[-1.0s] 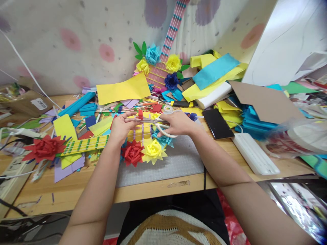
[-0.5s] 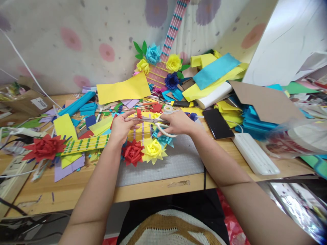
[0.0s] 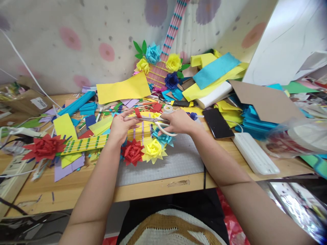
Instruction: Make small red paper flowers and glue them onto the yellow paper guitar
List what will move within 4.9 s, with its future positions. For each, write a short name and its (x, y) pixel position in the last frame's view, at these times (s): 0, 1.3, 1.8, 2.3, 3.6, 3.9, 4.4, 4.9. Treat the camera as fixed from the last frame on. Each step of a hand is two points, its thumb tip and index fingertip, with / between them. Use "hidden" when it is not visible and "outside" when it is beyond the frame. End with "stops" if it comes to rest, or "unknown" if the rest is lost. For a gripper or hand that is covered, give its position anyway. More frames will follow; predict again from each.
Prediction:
white-handled scissors: (158, 124) (186, 147) (205, 179) stops
blue hot glue gun: (192, 116) (192, 116) (192, 116) hidden (169, 126) (168, 124) (169, 121) (171, 119)
small red paper strip: (137, 113) (141, 118) (151, 131) (153, 132) (147, 129) (146, 132) (147, 132) (149, 133)
left hand: (140, 119)/(134, 110) (144, 123)/(136, 116) (152, 137)/(147, 125) (153, 138)/(151, 127) (149, 136)/(142, 123) (148, 137)/(142, 124) (146, 137)/(144, 121) (147, 139)/(147, 120)
right hand: (157, 132)/(167, 124) (175, 134)/(182, 137) (179, 125)/(181, 126) unknown

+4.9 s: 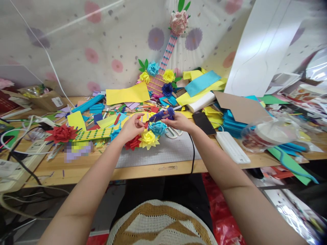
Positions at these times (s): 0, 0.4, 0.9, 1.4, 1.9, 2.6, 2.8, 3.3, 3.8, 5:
blue hot glue gun: (163, 115) (163, 115) (171, 108) (179, 114) stops
small red paper strip: (146, 125) (145, 125) (144, 124) (143, 120) (150, 125) (147, 123) (147, 123) (144, 119) stops
left hand: (145, 129)/(145, 116) (144, 129)/(144, 116) (143, 127)/(142, 115) (144, 123)/(139, 113) (148, 129)/(146, 115) (146, 127)/(142, 116) (146, 128)/(142, 117) (146, 119)/(143, 114) stops
right hand: (161, 121)/(165, 122) (161, 120)/(164, 122) (167, 113)/(171, 118) (175, 116)/(181, 117) (168, 108)/(172, 100) (149, 123)/(148, 112) (149, 121)/(148, 110) (147, 117)/(143, 105) (150, 115)/(144, 104) (148, 116)/(145, 108)

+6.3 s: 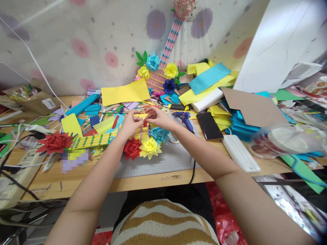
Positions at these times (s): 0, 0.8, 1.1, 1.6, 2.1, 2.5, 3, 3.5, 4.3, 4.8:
right hand: (147, 121)/(146, 114) (147, 122)/(141, 115) (147, 122)/(141, 115) (147, 123)/(145, 116) (148, 122)/(143, 115) (147, 122)/(143, 115) (148, 122)/(142, 117) (147, 122)/(144, 115) (147, 123)/(140, 117) (147, 123)/(144, 116)

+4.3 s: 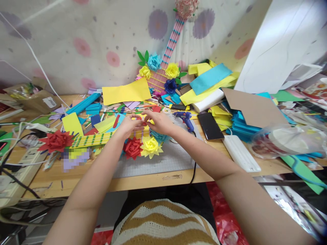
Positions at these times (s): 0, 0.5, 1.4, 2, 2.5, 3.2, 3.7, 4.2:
small red paper strip: hidden hidden hidden (139, 118) (146, 123) (148, 123) (150, 124) (151, 123)
left hand: (144, 121)/(139, 117) (145, 121)/(139, 115) (147, 122)/(140, 117) (149, 123)/(140, 117) (149, 123)/(143, 117) (149, 122)/(144, 120) stops
right hand: (148, 122)/(141, 117) (149, 122)/(145, 115) (150, 122)/(144, 116) (152, 123)/(149, 115) (148, 124)/(148, 115) (149, 125)/(147, 113) (151, 126)/(150, 113) (152, 124)/(154, 111)

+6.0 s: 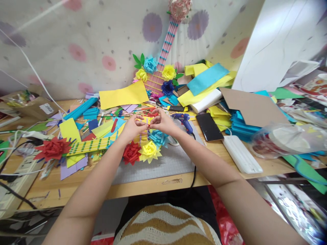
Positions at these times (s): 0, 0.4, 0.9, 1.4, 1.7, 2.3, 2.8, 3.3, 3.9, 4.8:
white-handled scissors: (172, 141) (172, 141) (172, 141) (172, 141) (172, 141) (171, 129) (175, 123) (155, 128) (153, 126) (165, 119)
small red paper strip: (149, 127) (149, 126) (149, 127) (149, 127) (148, 127) (142, 125) stops
left hand: (151, 126)/(144, 120) (151, 125)/(144, 120) (151, 123)/(145, 121) (152, 126)/(145, 122) (149, 128)/(144, 121) (142, 124)/(141, 122) (140, 123)/(138, 122) (138, 121)/(138, 119) (140, 121)/(139, 119) (141, 123)/(139, 121)
right hand: (150, 128)/(152, 115) (150, 128)/(153, 116) (150, 129)/(152, 116) (149, 129)/(150, 117) (151, 127)/(148, 116) (173, 136)/(175, 129) (174, 128)/(178, 126) (152, 136)/(157, 125) (150, 135)/(156, 124) (163, 125)/(168, 123)

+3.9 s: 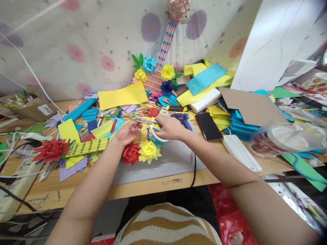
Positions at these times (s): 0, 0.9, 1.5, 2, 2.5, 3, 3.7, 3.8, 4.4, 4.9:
white-handled scissors: (152, 127) (165, 120) (172, 126) (174, 126) (177, 130) stops
blue hot glue gun: (182, 119) (182, 119) (182, 119) (182, 119) (184, 119) (185, 108) (172, 120) (172, 119) (171, 120) (176, 114)
small red paper strip: (140, 125) (141, 125) (143, 125) (140, 122) (141, 124) (144, 124) (148, 125) (147, 125) (148, 126) (150, 125)
left hand: (139, 122)/(139, 119) (140, 123)/(138, 121) (144, 126)/(141, 125) (141, 121)/(138, 121) (143, 123)/(139, 121) (146, 125)/(142, 121) (150, 127)/(146, 120) (150, 127)/(146, 120) (152, 127)/(147, 120) (154, 126)/(148, 120)
right hand: (150, 135)/(156, 124) (162, 125)/(168, 123) (171, 133)/(176, 131) (174, 135)/(179, 130) (182, 126)/(190, 128) (178, 115)/(180, 116) (165, 127)/(164, 124) (165, 127)/(164, 124) (165, 127)/(164, 124) (168, 120)/(168, 122)

